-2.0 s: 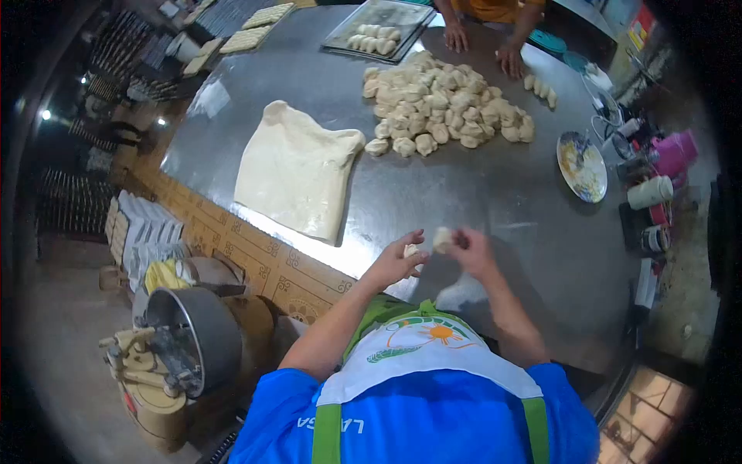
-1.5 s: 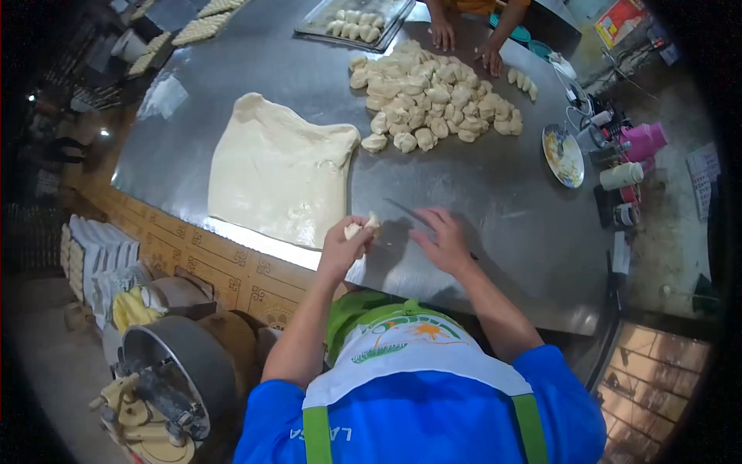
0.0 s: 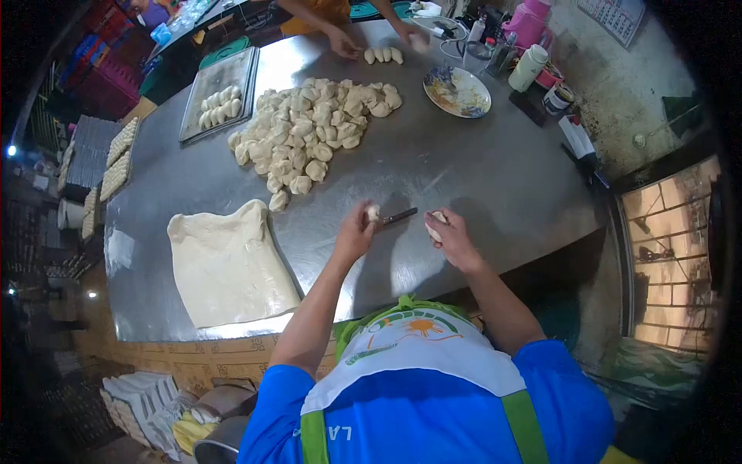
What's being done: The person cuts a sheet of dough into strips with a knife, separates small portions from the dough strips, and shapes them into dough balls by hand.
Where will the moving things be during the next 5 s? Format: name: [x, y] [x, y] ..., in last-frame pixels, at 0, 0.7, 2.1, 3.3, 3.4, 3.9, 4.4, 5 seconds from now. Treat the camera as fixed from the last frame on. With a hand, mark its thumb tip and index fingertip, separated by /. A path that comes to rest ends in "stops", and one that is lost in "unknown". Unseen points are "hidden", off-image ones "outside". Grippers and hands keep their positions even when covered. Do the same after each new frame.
table knife: [392, 219] [392, 219] [392, 219] [221, 314] [214, 322] [178, 323] [315, 297] [184, 303]
small dough scrap: [372, 213] [381, 218] [486, 234] [200, 339] [194, 337] [200, 331] [243, 358] [354, 411]
dough ball: [436, 225] [393, 216] [406, 172] hidden hidden hidden hidden hidden
left hand: [378, 222]/[373, 208] [383, 224]/[387, 212] [486, 241]/[486, 236] [204, 332]/[205, 335] [196, 329]/[197, 333] [202, 327]/[199, 330] [248, 351]/[244, 356] [358, 407]/[355, 411]
right hand: [426, 221]/[424, 211] [377, 230]/[379, 207] [398, 182]/[404, 164] [264, 307]/[258, 299] [254, 313]/[242, 305] [207, 313]/[188, 312] [367, 280]/[335, 283] [216, 291]/[194, 293]

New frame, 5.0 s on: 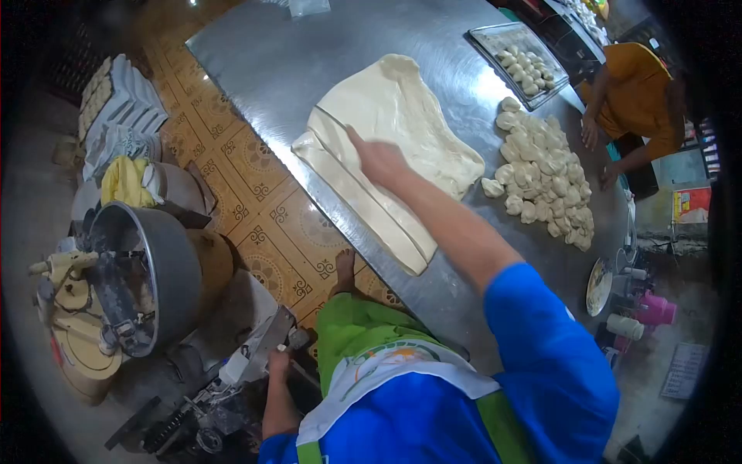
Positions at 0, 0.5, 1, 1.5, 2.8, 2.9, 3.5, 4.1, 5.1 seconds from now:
table knife: [337, 121] [395, 192] [490, 269] [324, 87] [360, 90] [351, 84] [475, 225] [465, 170] [428, 147]
small dough scrap: [282, 348] [290, 285] [277, 308] [267, 327] [268, 315] [266, 310] [328, 284] [391, 255] hidden
left hand: [291, 351]/[281, 348] [302, 284]/[291, 282] [338, 315]/[325, 306] [273, 323]/[270, 322] [278, 315]/[275, 315] [276, 310]/[273, 311] [334, 282]/[331, 281] [406, 257]/[395, 245] [404, 109]/[400, 101]
right hand: [369, 156]/[349, 125] [435, 230]/[412, 199] [498, 310]/[495, 286] [355, 116]/[337, 90] [386, 118]/[369, 91] [374, 108]/[357, 82] [501, 264]/[489, 236] [474, 202]/[485, 174] [455, 200]/[471, 205]

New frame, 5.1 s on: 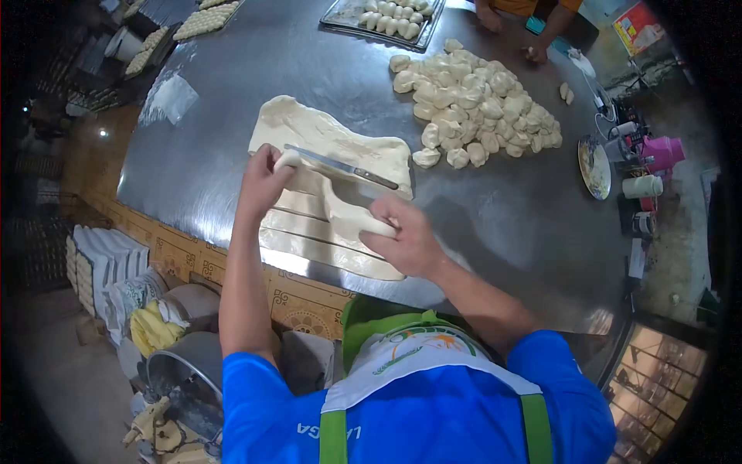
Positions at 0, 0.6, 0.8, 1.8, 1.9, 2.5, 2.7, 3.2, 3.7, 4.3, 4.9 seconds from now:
long dough strip: [330, 203] [490, 265] [497, 264] [492, 311] [492, 310] [497, 289] [493, 285] [493, 284] [493, 280] [492, 281] [470, 270]
dough ball: hidden hidden hidden hidden hidden [498, 204] [499, 222] [498, 187] [488, 172] stops
dough ball: hidden hidden hidden hidden hidden hidden hidden hidden [527, 257] [532, 224] [493, 201]
left hand: [290, 166]/[282, 161] [403, 265]/[381, 249] [508, 293]/[499, 269] [520, 265]/[537, 240] [522, 269]/[540, 245] [534, 281]/[536, 257] [522, 269]/[530, 254] [516, 273]/[539, 231] [512, 266]/[519, 252] [514, 265]/[532, 234] [500, 282]/[515, 273]
right hand: [365, 234]/[384, 227] [558, 278]/[552, 276] [539, 270]/[546, 261] [538, 273]/[561, 246] [533, 278]/[553, 247] [536, 237]/[532, 230] [555, 266]/[554, 249] [524, 260]/[537, 237] [523, 273]/[534, 248] [519, 288]/[521, 264] [496, 244]/[505, 233]

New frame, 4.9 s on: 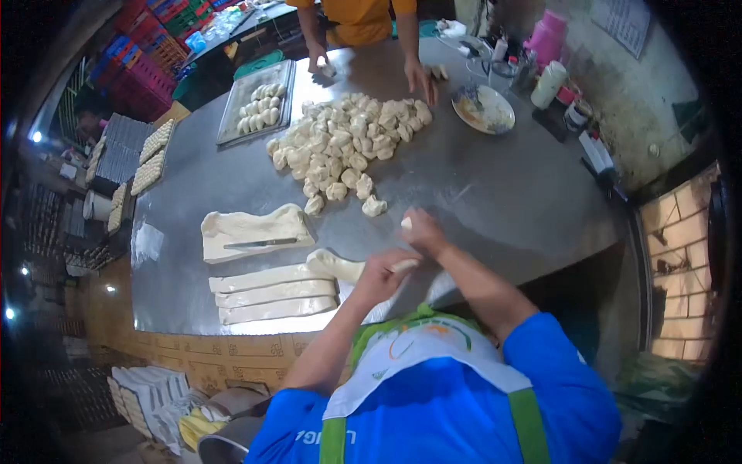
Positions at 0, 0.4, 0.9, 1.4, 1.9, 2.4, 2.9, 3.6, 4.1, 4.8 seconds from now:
long dough strip: [351, 270] [345, 268] [338, 265] [338, 260] [354, 249] [378, 244] [375, 234] [375, 224] [408, 261] [385, 225]
dough ball: [407, 224] [340, 228] stops
left hand: [396, 267]/[405, 251] [379, 250]/[377, 230] [382, 248]/[369, 217] [385, 242]/[384, 233] [377, 244]/[375, 219] [396, 254]/[395, 227] [383, 243]/[386, 239] [380, 241]/[377, 213] [416, 263]/[422, 256] [390, 231]/[387, 215]
right hand: [395, 238]/[401, 224] [371, 243]/[367, 222] [374, 252]/[368, 235] [369, 232]/[369, 211] [377, 243]/[373, 223] [397, 223]/[400, 205] [380, 240]/[377, 218] [387, 226]/[381, 207] [396, 228]/[405, 211] [376, 231]/[380, 212]

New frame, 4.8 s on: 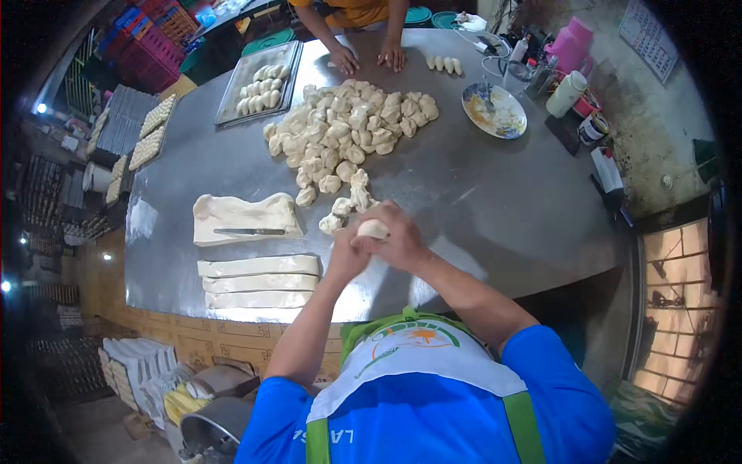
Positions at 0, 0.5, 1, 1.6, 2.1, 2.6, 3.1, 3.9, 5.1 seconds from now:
metal spoon: [488, 99] [488, 99] [488, 99] [488, 99] [491, 106] [481, 104] [489, 125] [493, 119] hidden
dough ball: [361, 198] [361, 198] [346, 116] hidden hidden hidden hidden hidden hidden
dough ball: [330, 224] [330, 222] [317, 124] hidden hidden hidden hidden hidden hidden
small dough scrap: hidden hidden hidden [356, 308] [358, 307] [360, 307] [362, 306] [360, 307] [517, 198]
left hand: [376, 237]/[375, 219] [337, 248]/[329, 224] [322, 158]/[309, 129] [368, 312]/[359, 306] [364, 325]/[355, 322] [369, 316]/[359, 310] [375, 312]/[362, 305] [373, 310]/[362, 307] [489, 179]/[533, 191]
right hand: [360, 238]/[367, 218] [382, 242]/[387, 200] [364, 139]/[383, 101] [493, 120]/[490, 119] [497, 98]/[496, 95] [495, 106]/[491, 105] [493, 130]/[495, 131] [494, 117]/[493, 117] [628, 172]/[618, 162]

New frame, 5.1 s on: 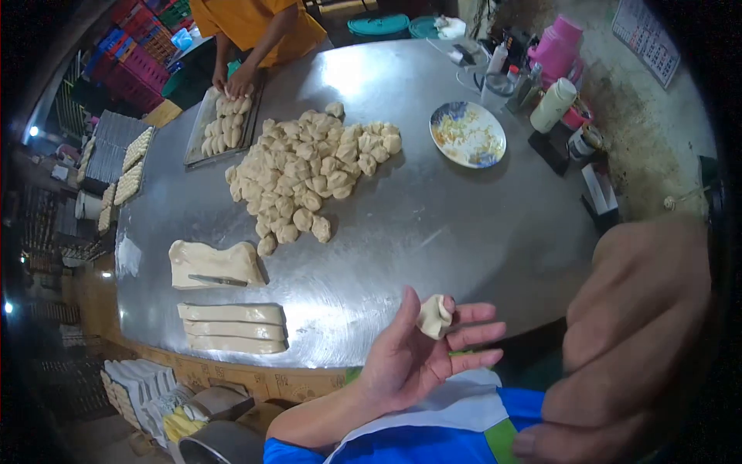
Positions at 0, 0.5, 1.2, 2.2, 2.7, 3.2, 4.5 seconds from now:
long dough strip: [232, 313] [232, 313] [232, 313] [232, 313] [250, 299] [197, 279] [304, 300]
small dough scrap: [435, 316] [378, 282] [304, 271] [216, 339] hidden hidden hidden
left hand: [405, 287]/[457, 308] [352, 265]/[395, 272] [259, 278]/[311, 262] [200, 332]/[227, 329] [189, 306]/[185, 305] [182, 290]/[171, 274] [243, 317]/[237, 301]
right hand: [568, 373]/[553, 363] [495, 161]/[491, 158] [350, 302]/[345, 294] [220, 366]/[219, 362] [264, 334]/[265, 310] [478, 408]/[491, 415] [347, 314]/[346, 296]

